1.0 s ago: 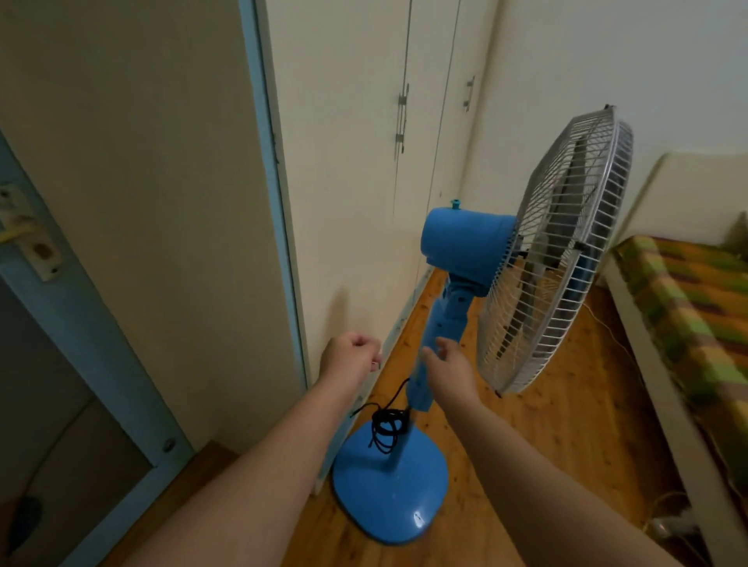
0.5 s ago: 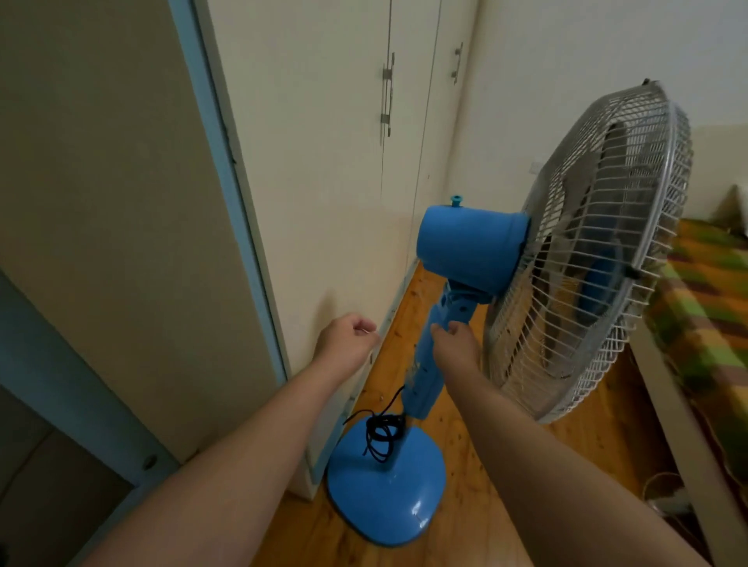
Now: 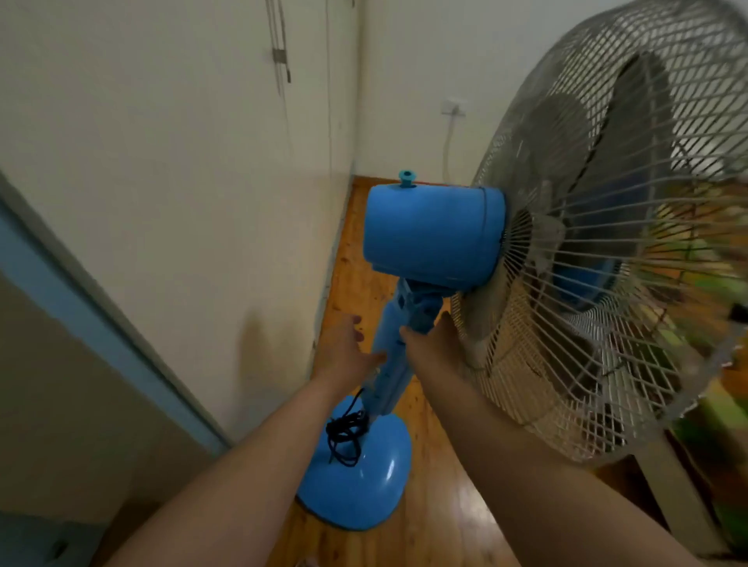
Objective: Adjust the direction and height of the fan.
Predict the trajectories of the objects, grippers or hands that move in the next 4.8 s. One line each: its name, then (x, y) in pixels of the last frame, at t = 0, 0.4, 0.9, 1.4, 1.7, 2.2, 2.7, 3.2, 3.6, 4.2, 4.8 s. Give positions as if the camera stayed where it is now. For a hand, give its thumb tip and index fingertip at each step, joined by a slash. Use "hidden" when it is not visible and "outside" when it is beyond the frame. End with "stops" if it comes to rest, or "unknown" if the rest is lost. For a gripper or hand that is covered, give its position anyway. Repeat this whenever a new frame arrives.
blue pedestal fan: (430, 278) (434, 274) (433, 275) (446, 240) (472, 174) (475, 81) (460, 43) (458, 25) (449, 31) (434, 25) (423, 28)
left hand: (390, 349)/(360, 316) (406, 346)/(378, 304) (417, 340)/(404, 301) (432, 307)/(412, 279) (459, 256)/(435, 225) (469, 174)/(446, 142) (453, 118)/(435, 97) (457, 91)/(440, 71) (448, 88)/(435, 71) (435, 69)/(424, 55) (426, 63)/(416, 52)
right hand: (403, 325)/(433, 313) (397, 306)/(424, 295) (399, 297)/(422, 282) (413, 264)/(433, 258) (443, 200)/(458, 198) (447, 113)/(464, 116) (440, 65)/(452, 69) (442, 47)/(451, 51) (436, 49)/(444, 50) (424, 34)/(433, 37) (414, 35)/(422, 38)

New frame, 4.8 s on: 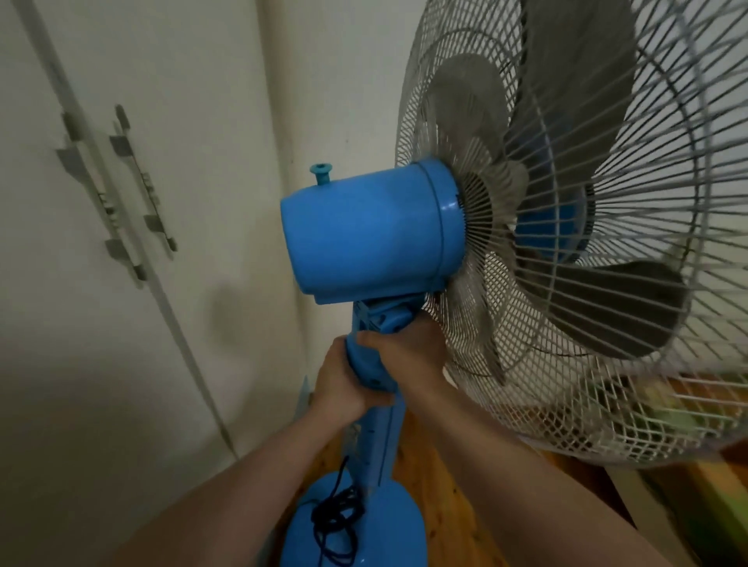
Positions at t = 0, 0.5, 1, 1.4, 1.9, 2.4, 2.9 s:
blue pedestal fan: (386, 289) (367, 258) (378, 261) (379, 267) (379, 276) (377, 270) (376, 270)
left hand: (399, 396)/(367, 349) (370, 334)/(352, 303) (379, 317)/(363, 289) (379, 311)/(368, 286) (372, 308)/(371, 293) (370, 317)/(363, 291) (370, 313)/(363, 286)
right hand: (355, 330)/(384, 320) (339, 283)/(364, 280) (350, 275)/(370, 277) (353, 277)/(372, 278) (356, 284)/(377, 281) (353, 275)/(379, 277) (355, 274)/(381, 279)

